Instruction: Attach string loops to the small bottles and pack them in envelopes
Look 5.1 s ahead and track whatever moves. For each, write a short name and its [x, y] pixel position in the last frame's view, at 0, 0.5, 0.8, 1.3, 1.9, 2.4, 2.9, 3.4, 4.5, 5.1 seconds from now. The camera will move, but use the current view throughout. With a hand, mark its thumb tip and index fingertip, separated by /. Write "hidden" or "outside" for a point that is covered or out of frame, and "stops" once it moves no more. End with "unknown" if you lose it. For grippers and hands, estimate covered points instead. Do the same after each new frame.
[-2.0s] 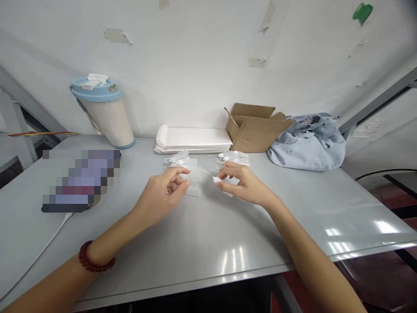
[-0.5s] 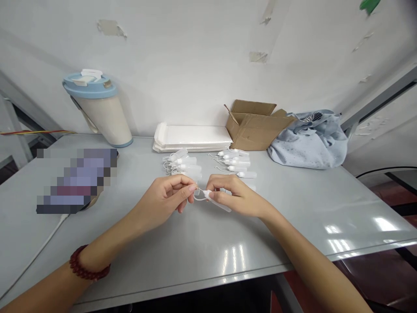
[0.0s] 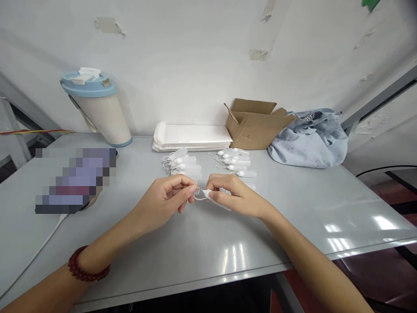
small translucent bottle with white cap: [216, 199] [216, 202] [214, 202] [212, 192] [209, 182] [208, 185] [189, 181] [185, 185] [192, 184] [192, 184]
left hand: [198, 187]/[195, 196] [198, 193]/[196, 203] [199, 193]/[196, 204] [202, 199]/[200, 210] [192, 181]/[189, 195] [193, 186]/[191, 197] [178, 177]/[173, 187] [169, 177]/[165, 185] [182, 190]/[184, 192] [182, 191]/[186, 192]
right hand: [208, 194]/[212, 203] [208, 199]/[216, 208] [206, 199]/[216, 207] [207, 203]/[210, 210] [209, 181]/[208, 187] [208, 179]/[218, 193] [204, 185]/[202, 181] [192, 202]/[195, 184] [245, 190]/[249, 190] [251, 195]/[248, 193]

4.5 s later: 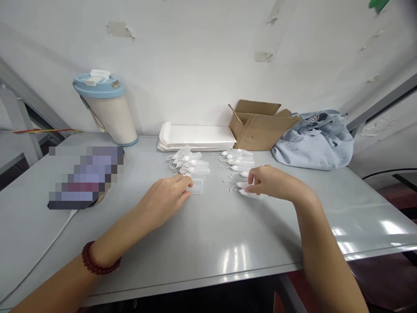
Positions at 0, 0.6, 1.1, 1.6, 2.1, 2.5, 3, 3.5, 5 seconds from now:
small translucent bottle with white cap: [245, 185] [245, 182] [227, 186] [218, 191] [216, 190] [216, 191] [217, 192] [216, 192] [213, 193]
left hand: [187, 190]/[189, 191] [187, 190]/[190, 191] [193, 191]/[193, 190] [200, 182]/[197, 191] [196, 177]/[192, 193] [196, 177]/[192, 193] [196, 177]/[191, 193] [197, 177]/[192, 194] [198, 183]/[195, 195]
right hand: [249, 190]/[253, 191] [255, 195]/[253, 193] [225, 191]/[226, 188] [217, 194]/[216, 190] [213, 195]/[212, 190] [212, 197]/[211, 192] [211, 198]/[211, 193] [211, 198]/[211, 194] [208, 198]/[210, 195]

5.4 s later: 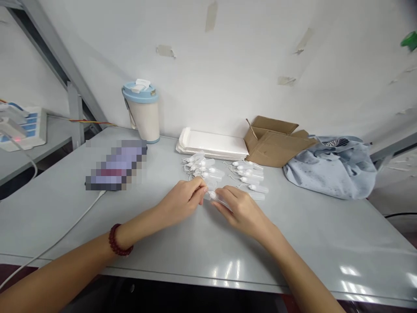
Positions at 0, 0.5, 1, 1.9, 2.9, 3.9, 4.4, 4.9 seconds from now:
small translucent bottle with white cap: [220, 198] [216, 198] [216, 198] [215, 198] hidden [215, 189] [207, 183] [207, 183]
left hand: [206, 188]/[203, 199] [207, 189]/[202, 199] [207, 189]/[202, 200] [207, 190]/[203, 200] [204, 196]/[202, 202] [204, 181]/[200, 191] [198, 176]/[196, 167] [186, 167]/[188, 153]
right hand: [215, 202]/[215, 199] [213, 202]/[216, 200] [213, 202]/[218, 202] [214, 202]/[217, 201] [208, 211]/[201, 203] [229, 190]/[231, 198] unknown

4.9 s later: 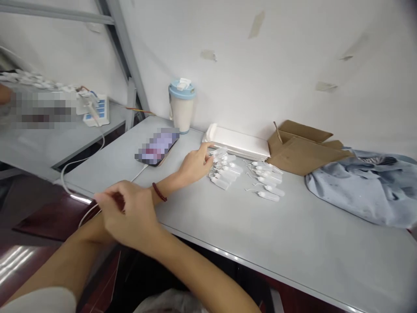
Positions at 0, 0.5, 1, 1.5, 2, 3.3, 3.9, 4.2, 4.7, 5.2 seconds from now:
small translucent bottle with white cap: [268, 196] [268, 196] [268, 195] [268, 194] [256, 198] [245, 195] [244, 196] [243, 204] stops
left hand: [210, 158]/[213, 146] [207, 152]/[210, 143] [213, 162]/[216, 164] [217, 170]/[219, 169] [227, 190]/[232, 182] [229, 187]/[230, 192] [225, 188]/[229, 193] [226, 195]/[231, 204] [228, 193]/[231, 198] [231, 193]/[225, 203]
right hand: [98, 195]/[98, 201] [131, 206]/[136, 218] [244, 187]/[241, 192] [264, 192]/[263, 189] [252, 199]/[247, 196] [241, 193]/[234, 197] [241, 194]/[233, 199] [238, 200]/[232, 206] [239, 197]/[233, 200] [239, 197]/[234, 197]

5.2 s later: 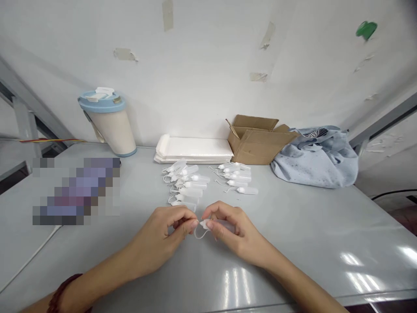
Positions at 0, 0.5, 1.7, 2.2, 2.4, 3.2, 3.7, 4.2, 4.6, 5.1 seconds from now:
small translucent bottle with white cap: [215, 226] [201, 208] [193, 202] hidden hidden hidden hidden hidden hidden hidden
small translucent bottle with white cap: [247, 190] [247, 190] [237, 196] [224, 210] [224, 211] [221, 220] [221, 227] [220, 232] [220, 229] [222, 224]
left hand: [197, 219]/[193, 236] [184, 201]/[180, 215] [186, 211]/[190, 206] [194, 212]/[198, 208] [192, 206]/[195, 213] [198, 216]/[203, 225] [199, 224]/[202, 235] [199, 230]/[201, 242] [202, 228]/[203, 235] [199, 224]/[200, 232]
right hand: [207, 223]/[202, 224] [216, 209]/[213, 196] [233, 197]/[228, 197] [222, 207]/[214, 210] [223, 208]/[215, 207] [212, 217]/[209, 222] [212, 225]/[210, 227] [208, 230]/[209, 231] [210, 227]/[210, 226] [213, 222]/[215, 221]

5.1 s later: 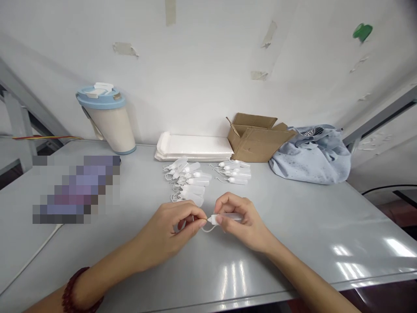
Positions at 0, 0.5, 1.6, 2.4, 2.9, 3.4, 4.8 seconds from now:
small translucent bottle with white cap: [225, 219] [222, 214] [192, 201] hidden hidden hidden hidden
small translucent bottle with white cap: [238, 180] [238, 180] [237, 180] [217, 193] [213, 198] [211, 201] [213, 197]
left hand: [203, 220]/[204, 227] [201, 215]/[201, 221] [187, 192]/[189, 186] [193, 202]/[197, 207] [195, 197]/[194, 209] [195, 197]/[190, 214] [191, 194]/[194, 197]
right hand: [217, 217]/[218, 216] [214, 214]/[214, 212] [243, 176]/[240, 173] [225, 191]/[221, 190] [221, 195]/[218, 194] [218, 199]/[215, 198] [220, 200]/[216, 197]

